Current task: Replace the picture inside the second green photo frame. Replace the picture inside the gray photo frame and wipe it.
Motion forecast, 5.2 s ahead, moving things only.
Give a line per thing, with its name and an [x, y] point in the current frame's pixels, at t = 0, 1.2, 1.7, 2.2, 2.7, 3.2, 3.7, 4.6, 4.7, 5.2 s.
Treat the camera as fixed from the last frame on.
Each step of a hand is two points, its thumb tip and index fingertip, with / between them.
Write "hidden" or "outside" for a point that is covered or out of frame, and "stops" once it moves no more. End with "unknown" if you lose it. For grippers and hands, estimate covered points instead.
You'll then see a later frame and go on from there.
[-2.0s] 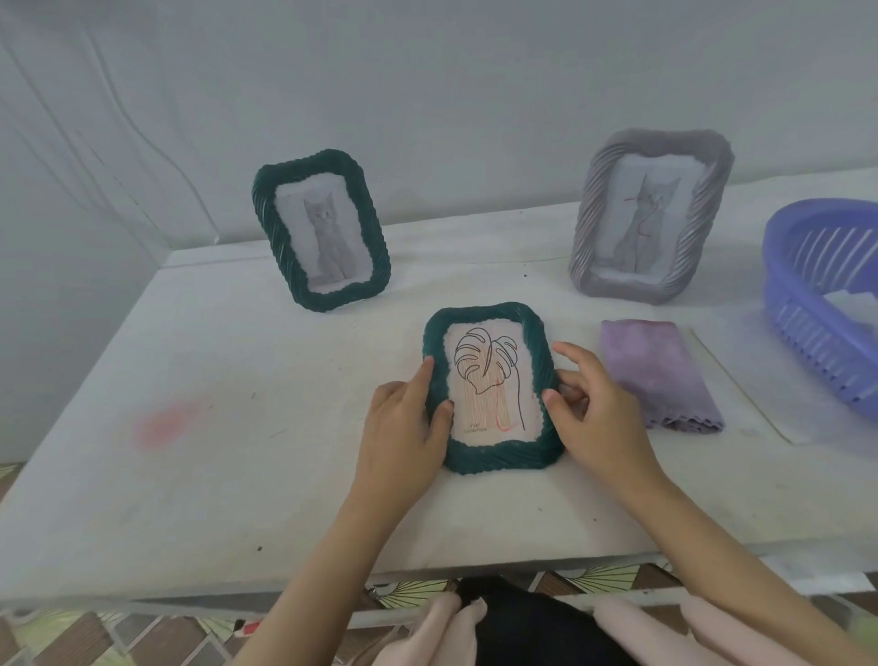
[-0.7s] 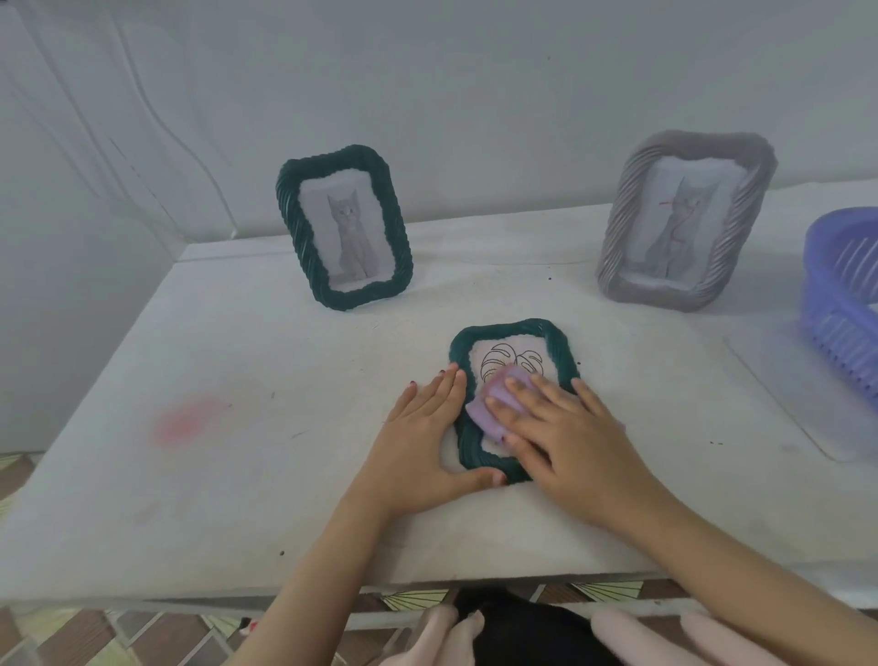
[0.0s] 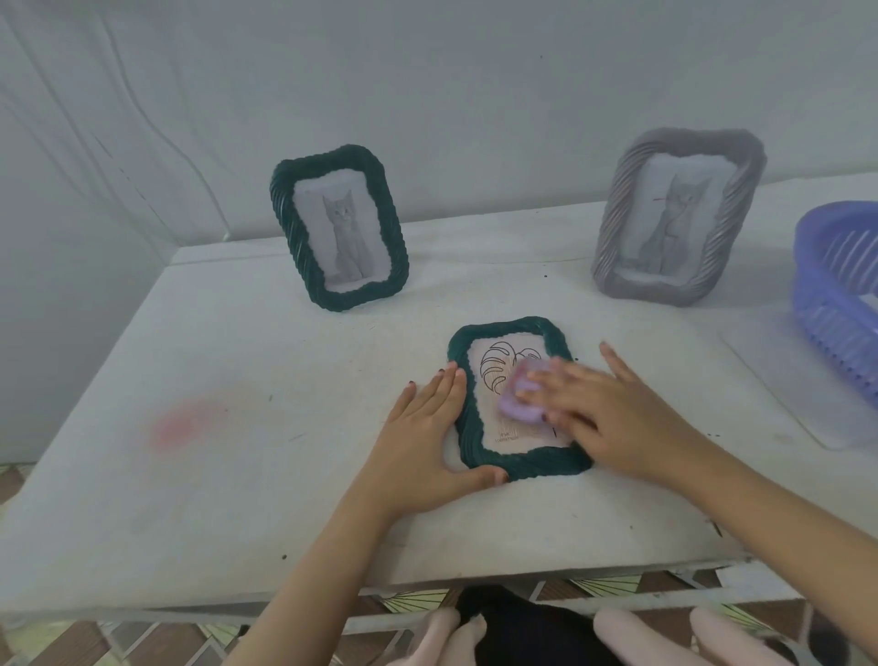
green photo frame with leaf drawing: [519, 398] [522, 398] [521, 393] [509, 366] [507, 284] [496, 193] stops
folded purple cloth: [535, 393] [674, 368] [738, 369] stops
gray photo frame: [678, 216] [678, 216] [678, 216] [678, 216] [678, 216] [678, 216] [678, 216] [678, 216] [673, 217] [637, 212]
cat picture sheet: [675, 221] [675, 221] [675, 221] [675, 221] [675, 221] [675, 221] [675, 221] [675, 221] [672, 221] [637, 211]
left hand: [508, 471]/[463, 358] [512, 469]/[466, 357] [505, 452]/[471, 355] [451, 382]/[451, 317] [445, 304]/[458, 245] [443, 217]/[443, 136] [442, 212]/[447, 132] [579, 233]/[586, 149] [597, 243]/[606, 169] [569, 241]/[568, 152]
right hand: [543, 404]/[512, 378] [636, 371]/[635, 349] [567, 398]/[587, 331] [572, 345]/[593, 280] [595, 219]/[596, 175] [568, 119]/[537, 99] [559, 114]/[526, 111] [693, 228]/[751, 169] [705, 240]/[763, 186] [707, 228]/[727, 165]

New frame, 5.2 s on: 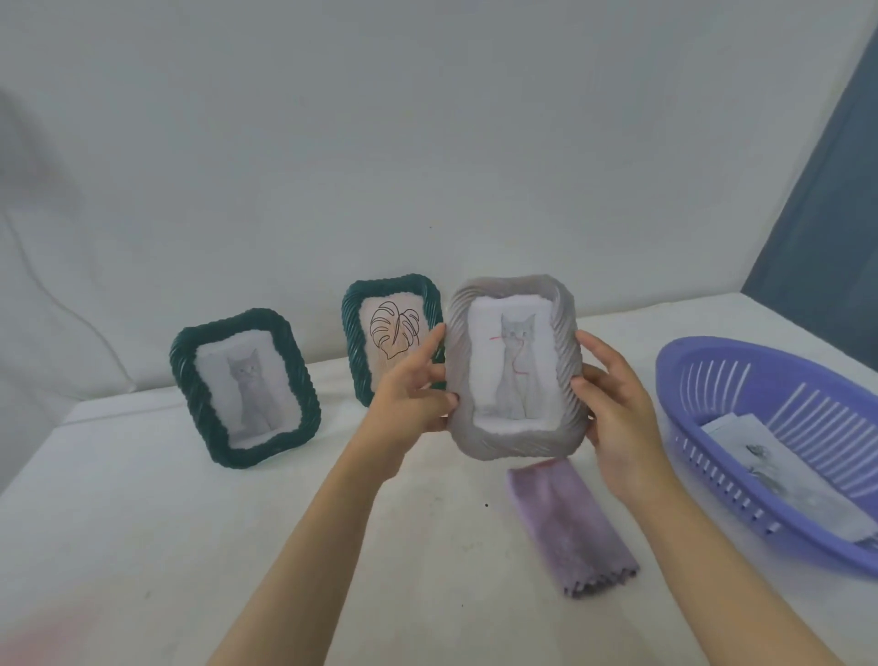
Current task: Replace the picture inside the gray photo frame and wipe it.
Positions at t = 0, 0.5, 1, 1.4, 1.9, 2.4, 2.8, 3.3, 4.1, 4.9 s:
gray photo frame: [514, 367] [442, 463] [377, 524] [401, 507] [423, 542] [421, 575] [425, 573] [428, 569] [418, 574] [414, 580]
brown cardboard frame backing: hidden hidden hidden [404, 505] [419, 541] [417, 573] [420, 573] [424, 569] [418, 571] [415, 579]
cat picture sheet: [514, 365] [432, 458] [362, 501] hidden hidden hidden hidden hidden hidden hidden
left hand: [454, 401]/[445, 323] [461, 498]/[398, 405] [407, 528]/[351, 435] [350, 533]/[322, 469] [344, 573]/[325, 514] [355, 568]/[341, 521] [413, 633]/[365, 496] [418, 627]/[361, 484] outside/[388, 640] [383, 659]/[371, 592]
right hand: [571, 383]/[573, 333] [470, 461]/[503, 391] [468, 446]/[428, 428] [517, 481]/[501, 468] [481, 533]/[503, 465] [466, 538]/[478, 481] [427, 606]/[440, 476] [429, 606]/[435, 472] outside/[469, 618] [471, 618]/[461, 553]

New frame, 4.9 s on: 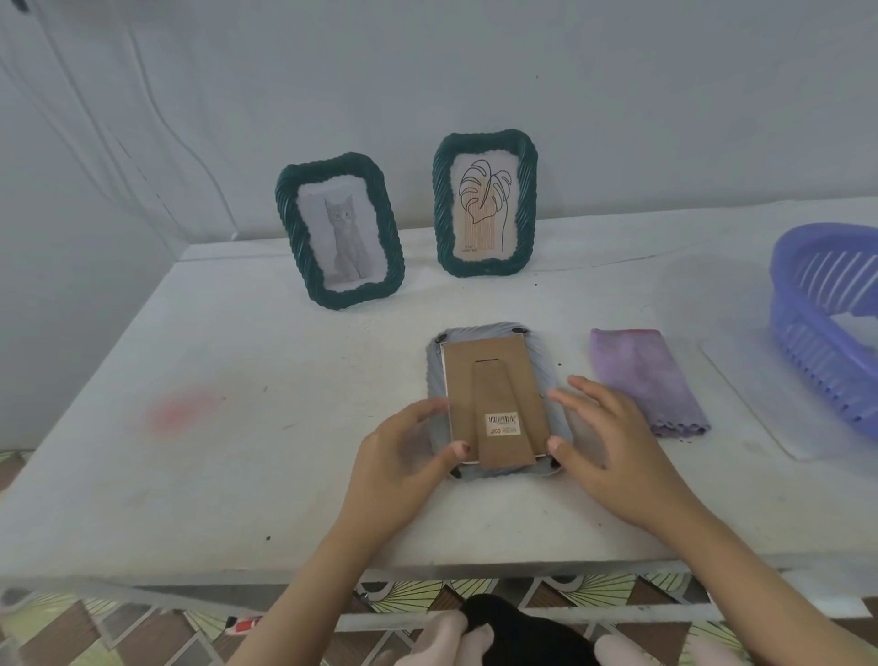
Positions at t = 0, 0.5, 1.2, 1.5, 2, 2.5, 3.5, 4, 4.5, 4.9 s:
brown cardboard frame backing: [495, 401] [492, 395] [428, 370] [349, 412] [348, 422] stops
cat picture sheet: hidden hidden [489, 385] [489, 385] [489, 385] [490, 386] [504, 375] [646, 327] [753, 375] [797, 386]
purple plastic basket: [834, 320] [834, 320] [834, 320] [834, 320] [834, 320] [834, 320] [834, 320] [834, 320] outside outside
left hand: [471, 443]/[459, 401] [493, 461]/[449, 364] [416, 424]/[402, 349] [339, 455]/[339, 394] [388, 424]/[388, 363] [459, 417]/[453, 361] [469, 410]/[471, 362] [597, 353]/[607, 319] [736, 381]/[729, 354] [788, 403]/[768, 376]
right hand: [544, 437]/[539, 389] [525, 418]/[528, 379] [470, 396]/[458, 361] [387, 426]/[369, 396] [459, 396]/[453, 369] [518, 398]/[514, 358] [533, 376]/[520, 366] [761, 323]/[738, 311] outside outside

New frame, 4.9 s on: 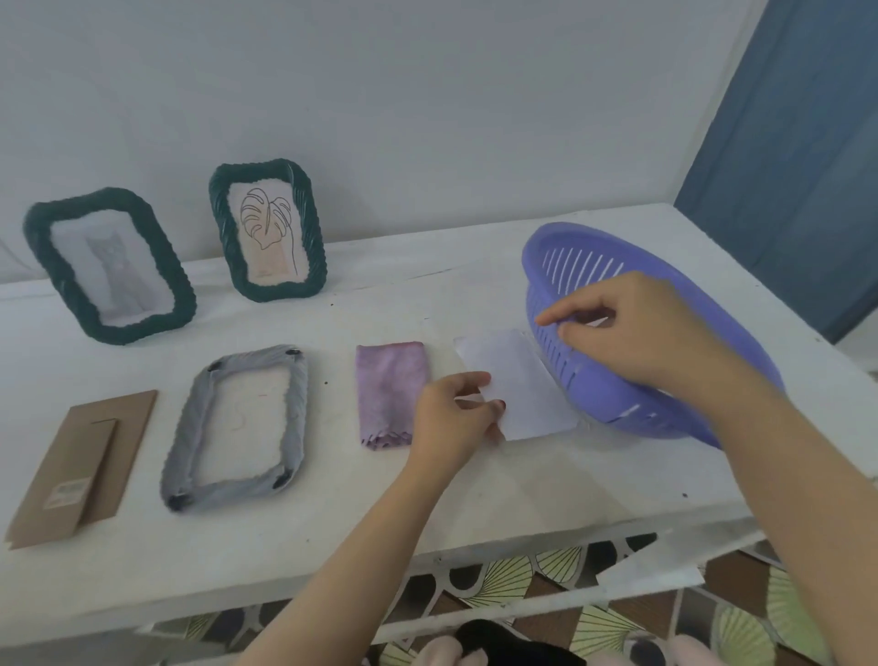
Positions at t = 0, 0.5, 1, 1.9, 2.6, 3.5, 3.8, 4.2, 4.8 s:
flower picture sheet: [600, 357] [600, 357] [593, 367] [590, 298] [312, 367] [234, 425] [234, 424] [219, 419] [219, 419]
purple plastic basket: [649, 334] [611, 328] stops
left hand: [497, 404]/[489, 379] [495, 418]/[491, 379] [562, 373]/[540, 298] [534, 327]/[536, 280] [279, 382]/[290, 346] [201, 429]/[209, 406] [196, 431]/[207, 404] [43, 460]/[68, 416] [33, 482]/[19, 433]
right hand: [563, 320]/[534, 320] [517, 368]/[498, 367] [620, 402]/[616, 339] [619, 326]/[617, 285] [370, 364]/[358, 351] [282, 421]/[273, 401] [278, 420]/[273, 398] [150, 429]/[147, 385] [74, 469]/[91, 394]

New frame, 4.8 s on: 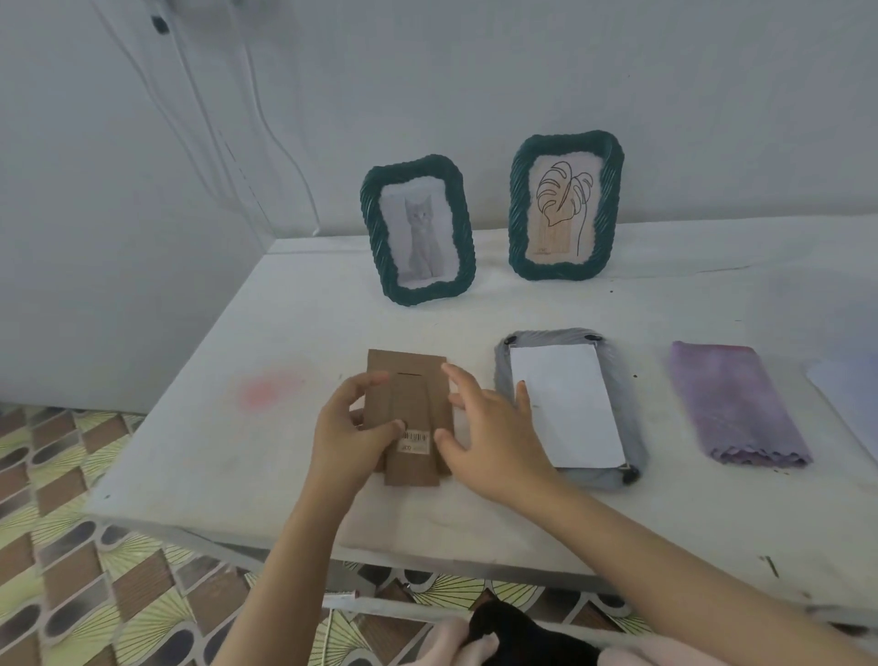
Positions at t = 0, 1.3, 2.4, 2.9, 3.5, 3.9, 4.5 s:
brown cardboard frame backing: [407, 415] [568, 402] [564, 409] stops
left hand: [397, 424]/[394, 378] [554, 409]/[544, 364] [553, 407]/[526, 352] [548, 400]/[525, 350] [533, 364]/[515, 335] [521, 363]/[510, 325] [521, 364]/[519, 328]
right hand: [437, 420]/[447, 352] [606, 392]/[591, 364] [601, 397]/[593, 360] [604, 403]/[599, 354] [605, 373]/[601, 338] [597, 360]/[592, 323] [596, 360]/[582, 332]

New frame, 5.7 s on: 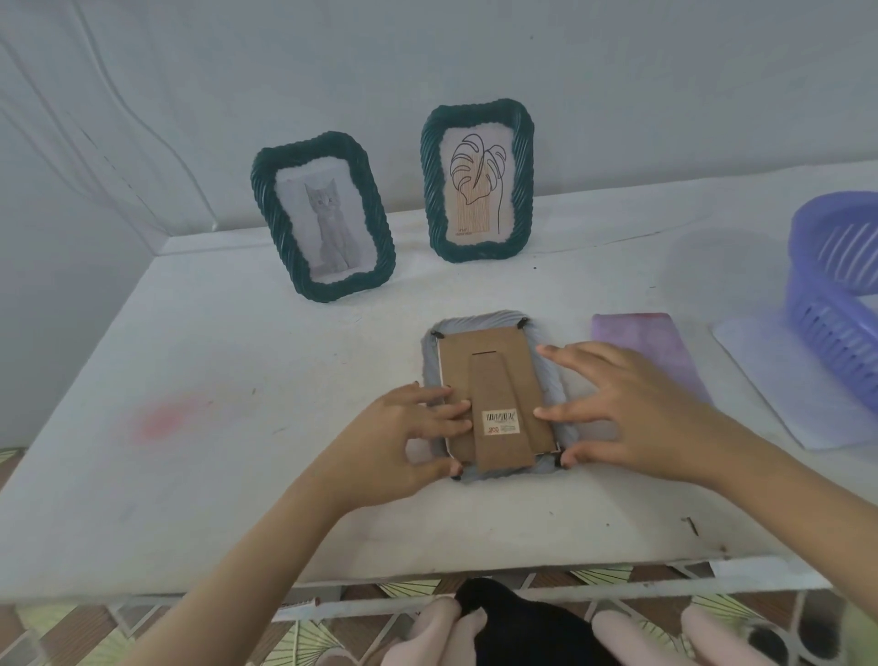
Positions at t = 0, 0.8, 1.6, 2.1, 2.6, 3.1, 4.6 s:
folded purple cloth: [652, 357] [652, 357] [652, 357] [652, 357] [652, 357] [652, 357] [505, 408]
gray photo frame: [495, 395] [495, 395] [480, 371] [416, 368] [511, 380] [512, 392] [506, 384]
brown cardboard frame backing: [494, 395] [494, 396] [480, 369] hidden hidden hidden hidden
flower picture sheet: hidden hidden hidden [421, 364] [508, 373] [508, 384] [498, 365]
left hand: [463, 463]/[473, 415] [461, 455]/[471, 438] [504, 386]/[479, 323] [380, 323]/[404, 281] [437, 396]/[464, 355] [444, 397]/[466, 362] [493, 470]/[456, 355]
right hand: [557, 456]/[535, 417] [548, 444]/[549, 428] [602, 343]/[564, 321] [583, 348]/[553, 340] [571, 376]/[576, 333] [586, 365]/[585, 344] [515, 441]/[485, 416]

